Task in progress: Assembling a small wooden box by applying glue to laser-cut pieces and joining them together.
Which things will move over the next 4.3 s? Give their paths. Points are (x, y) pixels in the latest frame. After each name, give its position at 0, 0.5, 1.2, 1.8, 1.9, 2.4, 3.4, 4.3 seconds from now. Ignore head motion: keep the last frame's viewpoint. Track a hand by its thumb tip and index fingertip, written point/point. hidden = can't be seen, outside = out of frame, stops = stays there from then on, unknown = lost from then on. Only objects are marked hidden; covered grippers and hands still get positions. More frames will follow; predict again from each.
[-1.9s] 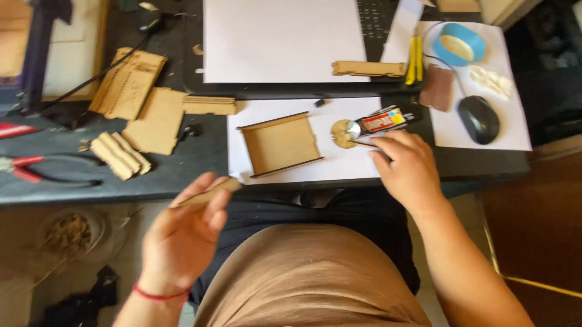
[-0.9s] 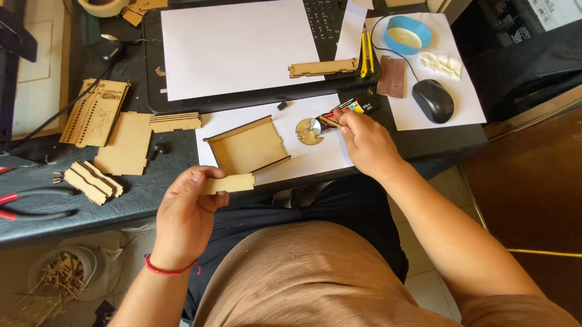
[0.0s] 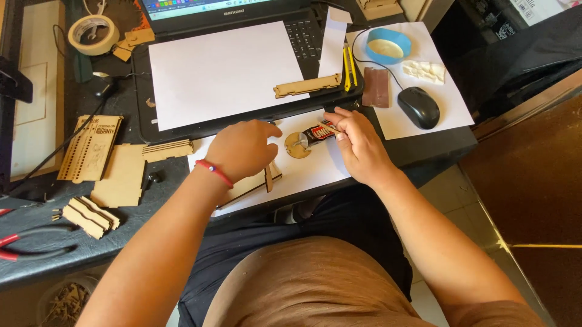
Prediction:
small notched wooden side panel: (268, 177) (270, 181) (270, 159) (260, 182) (260, 180) (240, 214) (256, 230) (251, 236)
thin wooden applicator stick: (333, 129) (326, 138) (317, 157) (307, 152) (306, 148) (309, 134) (306, 212) (279, 224)
Unipox glue tube: (324, 132) (322, 132) (338, 128) stops
left hand: (268, 145)/(277, 139) (277, 152)/(285, 141) (260, 135)/(275, 126) (248, 164)/(260, 149) (239, 169)/(252, 152) (226, 221)/(233, 210) (239, 234)/(241, 226) (253, 255)/(240, 207)
right hand: (337, 133)/(333, 131) (320, 144)/(336, 140) (328, 166)/(325, 163) (314, 159)/(310, 151) (315, 156)/(311, 149) (320, 149)/(317, 144) (316, 213)/(314, 207) (298, 221)/(294, 220)

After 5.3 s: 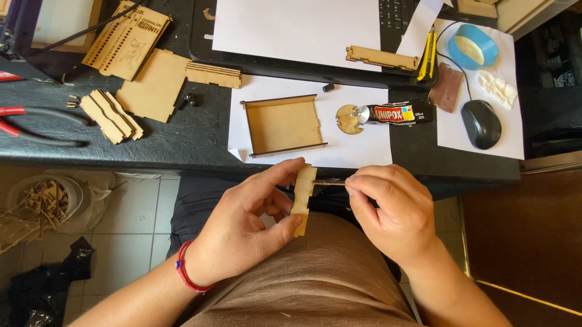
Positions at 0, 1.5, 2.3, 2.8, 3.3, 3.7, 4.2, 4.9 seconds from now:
small notched wooden side panel: (303, 198) (303, 203) (306, 211) (305, 208) (304, 207) (299, 210) (292, 205) (294, 204)
thin wooden applicator stick: (333, 183) (333, 175) (325, 185) (333, 190) (332, 188) (322, 195) (304, 206) (320, 197)
left hand: (297, 217)/(303, 164) (296, 222)/(303, 169) (303, 224)/(311, 181) (302, 225)/(308, 178) (301, 224)/(307, 177) (299, 220)/(308, 185) (291, 215)/(298, 190) (296, 215)/(301, 179)
right hand: (353, 180)/(351, 183) (351, 176)/(350, 175) (342, 187)/(339, 185) (349, 190)/(347, 190) (348, 190)/(345, 188) (335, 195)/(333, 193) (315, 204)/(308, 206) (336, 196)/(328, 196)

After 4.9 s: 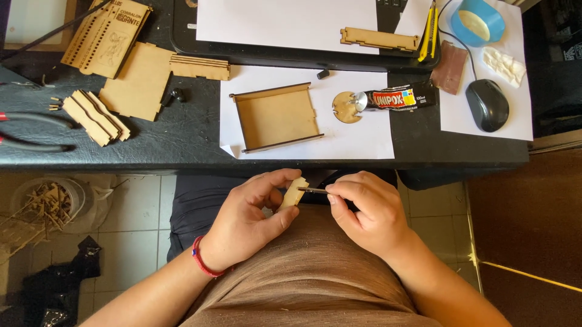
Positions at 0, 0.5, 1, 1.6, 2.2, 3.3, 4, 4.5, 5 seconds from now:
small notched wooden side panel: (291, 199) (292, 198) (292, 198) (294, 197) (292, 197) (296, 203) (294, 198) (287, 192) (296, 216)
thin wooden applicator stick: (317, 191) (312, 194) (314, 191) (314, 189) (312, 189) (307, 192) (319, 191) (361, 146) (402, 57)
left hand: (294, 210)/(297, 173) (297, 213)/(296, 171) (297, 212)/(296, 171) (298, 212)/(297, 171) (297, 213)/(296, 171) (299, 217)/(299, 179) (298, 214)/(296, 172) (290, 210)/(287, 166) (297, 227)/(304, 198)
right hand: (333, 189)/(325, 190) (328, 194)/(321, 200) (330, 192)/(322, 195) (330, 191)/(322, 194) (330, 188)/(322, 192) (324, 192)/(317, 197) (330, 194)/(325, 197) (372, 156)/(368, 156) (402, 79)/(402, 66)

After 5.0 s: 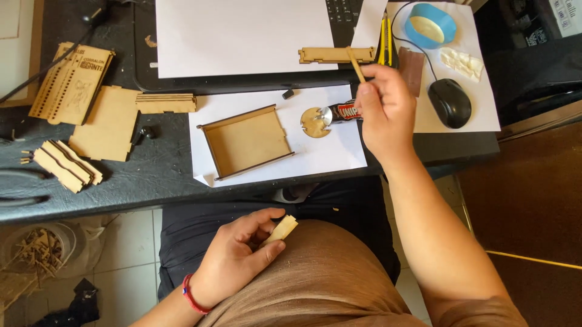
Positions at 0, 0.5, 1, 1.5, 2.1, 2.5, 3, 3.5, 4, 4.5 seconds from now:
small notched wooden side panel: (278, 233) (271, 229) (266, 222) (265, 218) (261, 201) (261, 202) (262, 207) (266, 208) stops
thin wooden applicator stick: (357, 67) (343, 122) (325, 131) (331, 116) (310, 184) (292, 189) (298, 193) (287, 214) (286, 223) (284, 231)
left hand: (281, 244)/(283, 214) (275, 239)/(276, 211) (270, 232)/(272, 209) (268, 228)/(271, 205) (259, 209)/(266, 192) (261, 211)/(268, 195) (254, 209)/(270, 195) (261, 205)/(262, 186) (262, 203)/(257, 185) (262, 204)/(256, 188)
right hand: (360, 87)/(359, 75) (354, 136)/(351, 123) (332, 144)/(328, 132) (340, 134)/(336, 118) (329, 192)/(325, 182) (314, 194)/(306, 187) (322, 197)/(308, 191) (311, 216)/(297, 212) (309, 222)/(295, 222) (308, 225)/(293, 228)

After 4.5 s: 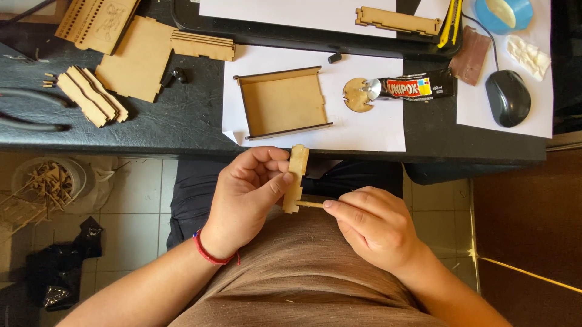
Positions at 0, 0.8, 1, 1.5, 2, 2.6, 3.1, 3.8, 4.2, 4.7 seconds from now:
thin wooden applicator stick: (314, 204) (313, 199) (308, 201) (313, 196) (312, 192) (307, 209) (306, 209) (319, 184) (316, 187) (314, 187)
left hand: (291, 173)/(286, 156) (295, 175)/(292, 162) (289, 175)/(288, 163) (284, 172)/(283, 163) (289, 172)/(288, 162) (287, 170)/(287, 161) (287, 171)/(287, 161) (290, 173)/(290, 164) (290, 174)/(291, 164) (296, 179)/(297, 165)
right hand: (340, 203)/(324, 203) (335, 200)/(321, 200) (331, 201)/(319, 200) (334, 198)/(323, 195) (332, 197)/(320, 194) (330, 206)/(316, 207) (331, 205)/(318, 207) (341, 186)/(328, 184) (336, 189)/(323, 186) (332, 188)/(320, 185)

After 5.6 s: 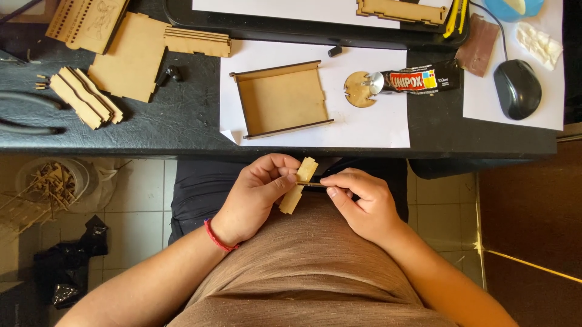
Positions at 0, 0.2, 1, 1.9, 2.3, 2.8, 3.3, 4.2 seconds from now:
thin wooden applicator stick: (315, 184) (316, 184) (316, 183) (319, 184) (319, 180) (320, 181) (318, 182) (345, 176)
left hand: (295, 176)/(300, 165) (296, 178)/(301, 166) (297, 177)/(303, 168) (295, 177)/(301, 169) (296, 178)/(303, 169) (298, 177)/(304, 171) (298, 179)/(304, 173) (276, 163)/(283, 164)
right hand: (330, 186)/(320, 182) (332, 186)/(322, 183) (332, 186)/(322, 181) (333, 186)/(324, 181) (334, 184)/(325, 179) (335, 184)/(326, 178) (334, 184)/(324, 180) (363, 183)/(354, 175)

